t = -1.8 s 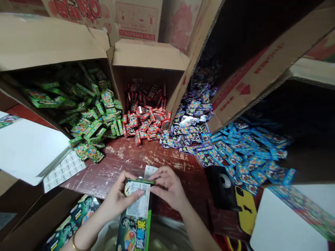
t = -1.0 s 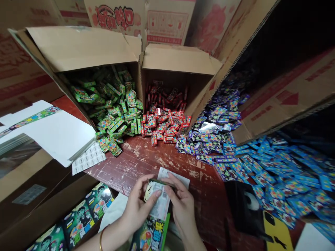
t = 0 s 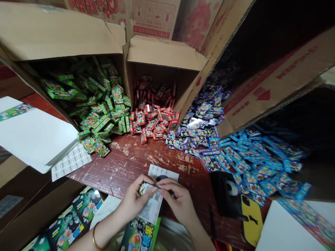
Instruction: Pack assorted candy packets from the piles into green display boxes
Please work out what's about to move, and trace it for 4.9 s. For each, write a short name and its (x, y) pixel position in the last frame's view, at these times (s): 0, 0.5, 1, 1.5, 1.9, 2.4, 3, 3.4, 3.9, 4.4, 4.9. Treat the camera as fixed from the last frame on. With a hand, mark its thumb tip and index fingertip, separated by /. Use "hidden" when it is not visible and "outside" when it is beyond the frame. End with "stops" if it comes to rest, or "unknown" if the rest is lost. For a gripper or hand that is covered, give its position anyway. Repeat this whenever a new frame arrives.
green printed candy box: (144, 220) (144, 215) (144, 214) (144, 215) (144, 215) (144, 216) (159, 199) (154, 179) (149, 210) (153, 221) (157, 226)
left hand: (155, 187)/(153, 183) (157, 178)/(154, 178) (156, 177)/(153, 178) (156, 178)/(153, 178) (156, 178)/(154, 178) (161, 187)/(153, 180) (152, 214)/(155, 201) (137, 167)/(133, 159) (148, 189)/(142, 172) (156, 183)/(153, 172) (162, 187)/(162, 180)
right hand: (162, 187)/(159, 187) (168, 171)/(167, 173) (172, 168)/(171, 167) (167, 167)/(170, 153) (166, 167)/(169, 152) (157, 176)/(164, 154) (173, 167)/(176, 154) (163, 204)/(173, 179) (167, 189)/(183, 177) (172, 192)/(180, 180) (173, 191)/(181, 176)

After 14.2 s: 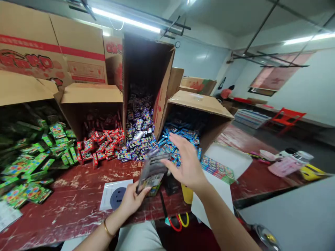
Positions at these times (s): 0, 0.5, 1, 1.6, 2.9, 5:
stack of flat green boxes: (154, 172) (153, 185) (152, 197) (158, 196) (151, 189) (151, 189)
green printed candy box: hidden hidden hidden hidden (131, 221) (113, 188)
left hand: (150, 187)/(147, 191) (147, 188)/(146, 187) (149, 195)/(143, 184) (162, 212)/(147, 186) (139, 191)/(144, 191) (113, 173)/(111, 174)
right hand: (160, 166)/(161, 148) (158, 187)/(164, 176) (158, 191)/(155, 180) (148, 181)/(149, 172) (146, 184)/(148, 184) (176, 162)/(181, 162)

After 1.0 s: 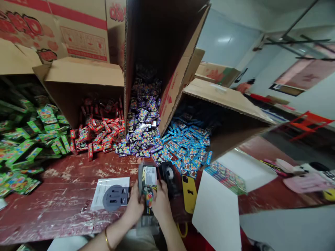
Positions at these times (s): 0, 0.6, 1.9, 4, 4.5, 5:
green printed candy box: hidden hidden (122, 228) (106, 187) hidden hidden
blue candy packet: hidden hidden hidden (189, 164) (168, 161) (130, 169)
left hand: (146, 193)/(141, 179) (158, 210)/(145, 183) (135, 193)/(141, 192) (106, 172)/(106, 170) unknown
right hand: (156, 189)/(154, 177) (146, 177)/(148, 168) (144, 188)/(146, 187) (179, 162)/(185, 161) (176, 168)/(179, 158) (131, 161)/(128, 161)

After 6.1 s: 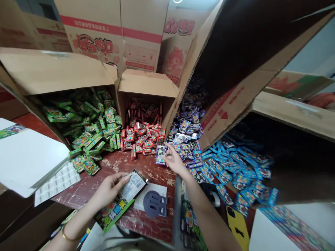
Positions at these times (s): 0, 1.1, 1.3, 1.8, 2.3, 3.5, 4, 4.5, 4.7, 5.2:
green printed candy box: (120, 200) (111, 207) (107, 206) (113, 206) (116, 206) (93, 206) (123, 212) (121, 233) (116, 238) (119, 236)
red candy packet: hidden (149, 145) (159, 148) (154, 170) (149, 179) hidden hidden hidden hidden hidden
green candy packet: hidden hidden hidden hidden hidden (136, 159) (147, 162) (132, 183) (124, 193) hidden
left hand: (130, 178)/(133, 180) (125, 180)/(129, 184) (121, 177)/(126, 178) (125, 179)/(130, 181) (131, 179)/(134, 183) (106, 177)/(112, 181) (130, 179)/(132, 185) (122, 197)/(118, 179) (121, 202)/(116, 192) (120, 198)/(120, 188)
right hand: (163, 157)/(163, 147) (154, 142)/(155, 140) (164, 147)/(165, 144) (155, 174)/(155, 165) (152, 179)/(150, 169) (136, 169)/(140, 159) (151, 156)/(154, 151) (137, 195)/(135, 178) (129, 205)/(127, 191) (133, 195)/(132, 191)

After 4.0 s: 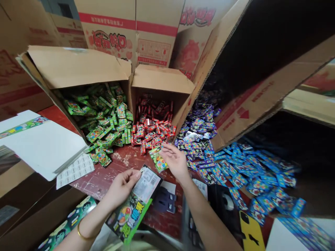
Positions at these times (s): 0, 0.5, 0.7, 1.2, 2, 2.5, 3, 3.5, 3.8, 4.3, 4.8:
green printed candy box: (134, 204) (132, 223) (128, 227) (131, 225) (128, 233) (126, 231) (127, 217) (128, 217) (128, 217) (127, 218) (130, 208)
green candy packet: (159, 159) (143, 178) (136, 186) hidden hidden hidden hidden hidden hidden hidden hidden
left hand: (141, 174)/(142, 179) (134, 190)/(129, 173) (133, 194)/(128, 185) (132, 191)/(132, 181) (132, 184)/(135, 184) (133, 185)/(129, 184) (151, 189)/(149, 187) (151, 189)/(148, 187) (150, 189)/(149, 186) (150, 189)/(148, 186) (148, 169)/(146, 176)
right hand: (163, 153)/(165, 148) (148, 189)/(146, 173) (140, 198)/(139, 185) (144, 189)/(143, 185) (142, 185)/(142, 185) (146, 183)/(146, 178) (156, 181)/(158, 179) (157, 177)/(158, 168) (153, 177)/(155, 164) (154, 178)/(149, 169) (160, 172)/(165, 162)

